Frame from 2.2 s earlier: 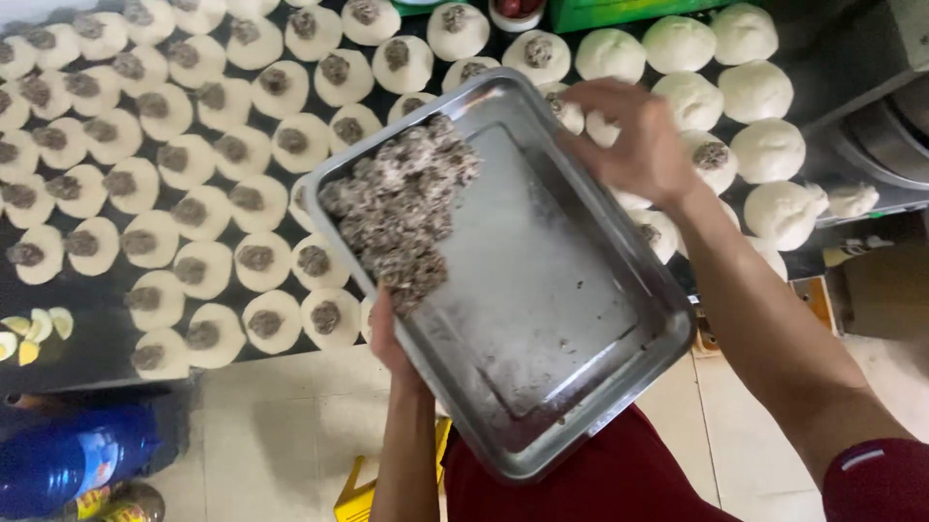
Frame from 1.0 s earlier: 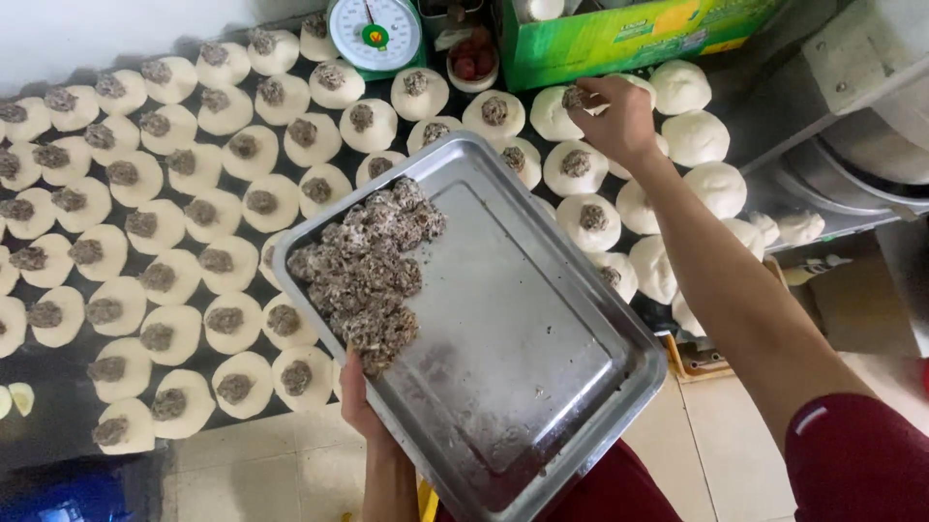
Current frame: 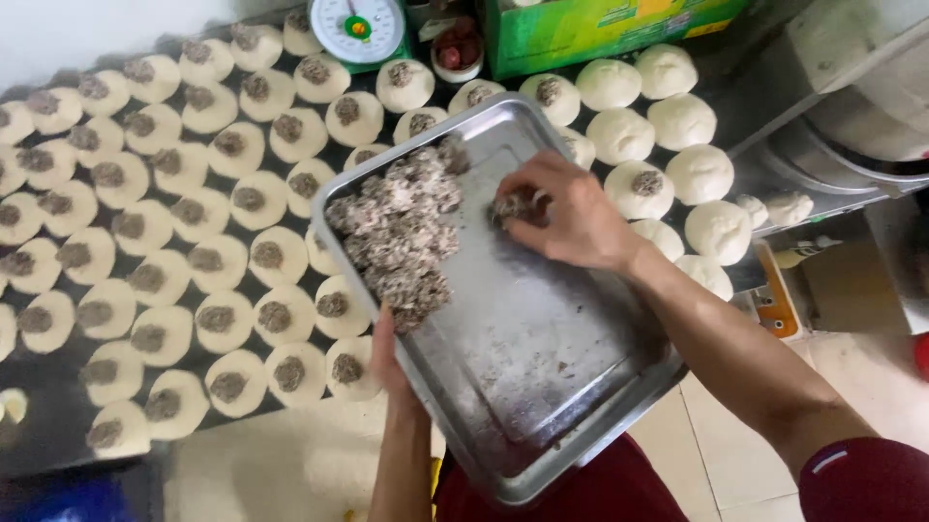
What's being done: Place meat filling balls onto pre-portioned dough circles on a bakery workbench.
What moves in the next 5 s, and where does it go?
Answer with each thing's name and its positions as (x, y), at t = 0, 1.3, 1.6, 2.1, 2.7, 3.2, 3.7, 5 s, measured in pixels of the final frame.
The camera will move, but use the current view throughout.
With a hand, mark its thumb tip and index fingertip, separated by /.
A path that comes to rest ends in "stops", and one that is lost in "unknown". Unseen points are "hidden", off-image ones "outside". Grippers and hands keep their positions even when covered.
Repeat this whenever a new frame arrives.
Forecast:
stainless steel tray: (501, 297) (522, 300) (520, 296) (507, 297) (534, 299) (533, 309) (530, 303) (518, 300)
meat filling ball: (508, 210) (596, 69) stops
meat filling ball: (451, 155) (492, 162) (537, 150) (650, 60) stops
meat filling ball: hidden hidden hidden hidden (487, 167) (489, 179) (505, 188) (608, 125)
meat filling ball: hidden hidden hidden hidden hidden hidden (482, 152) (455, 152)
left hand: (382, 313)/(412, 280) (401, 298)/(431, 267) (400, 297)/(429, 273) (375, 312)/(394, 294) (424, 287)/(451, 264) (421, 288)/(450, 267) (420, 288)/(450, 267) (398, 284)/(436, 255)
right hand: (517, 218)/(510, 186) (506, 192)/(503, 156) (545, 166)/(535, 129) (650, 74)/(657, 37) (499, 188)/(479, 152) (506, 197)/(485, 157) (513, 205)/(498, 165) (488, 205)/(474, 174)

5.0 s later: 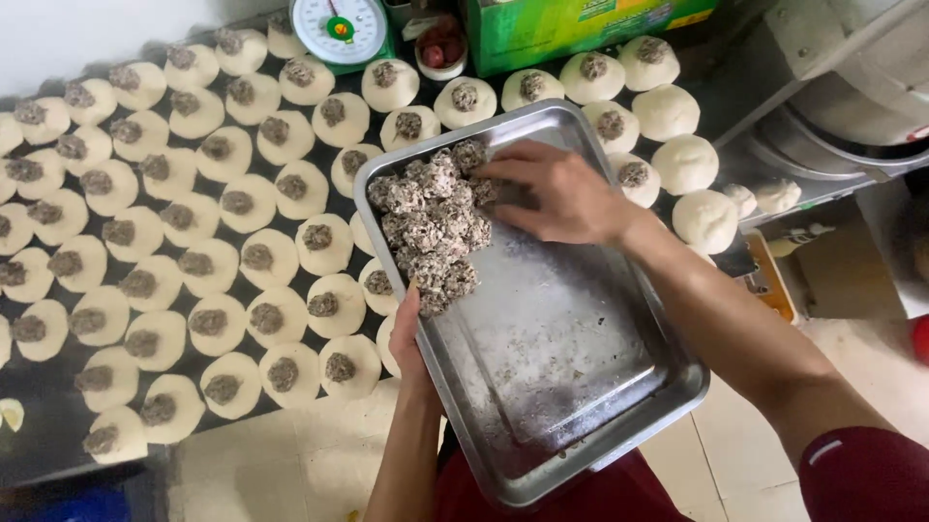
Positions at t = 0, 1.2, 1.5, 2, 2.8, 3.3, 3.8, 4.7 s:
stainless steel tray: (531, 302) (545, 301) (544, 300) (524, 294) (545, 285) (546, 284) (531, 290) (547, 291)
meat filling ball: (486, 190) (690, 95) stops
meat filling ball: (467, 154) (493, 152) (506, 161) (702, 139) (710, 142) stops
meat filling ball: hidden hidden hidden (491, 219) (523, 219) (535, 239) (726, 197) (732, 194)
left hand: (410, 287)/(447, 257) (425, 278)/(456, 247) (424, 278)/(455, 253) (407, 277)/(438, 254) (437, 269)/(473, 243) (430, 278)/(463, 256) (412, 271)/(444, 248) (446, 275)/(475, 262)
right hand: (500, 207)/(485, 175) (541, 157)/(526, 123) (516, 182)/(507, 147) (692, 152)/(704, 121) (515, 244)/(514, 203) (529, 257)/(528, 216) (724, 210)/(731, 183) (525, 244)/(520, 212)

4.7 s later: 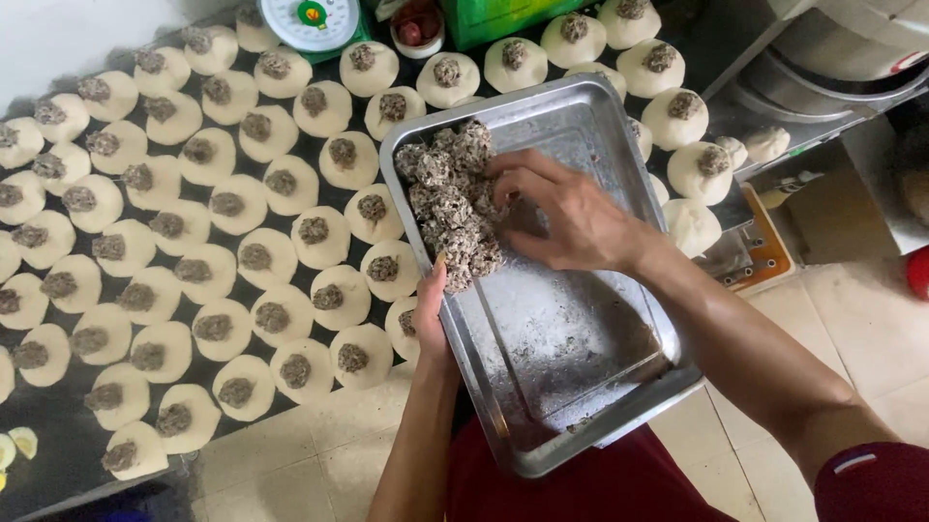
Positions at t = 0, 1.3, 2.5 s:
stainless steel tray: (540, 276) (517, 272) (555, 279)
meat filling ball: hidden (439, 176) (484, 172)
left hand: (435, 269)/(464, 253) (392, 273)/(420, 251) (428, 259)/(464, 228)
right hand: (512, 230)/(503, 198) (548, 188)/(532, 149) (474, 158)/(456, 126)

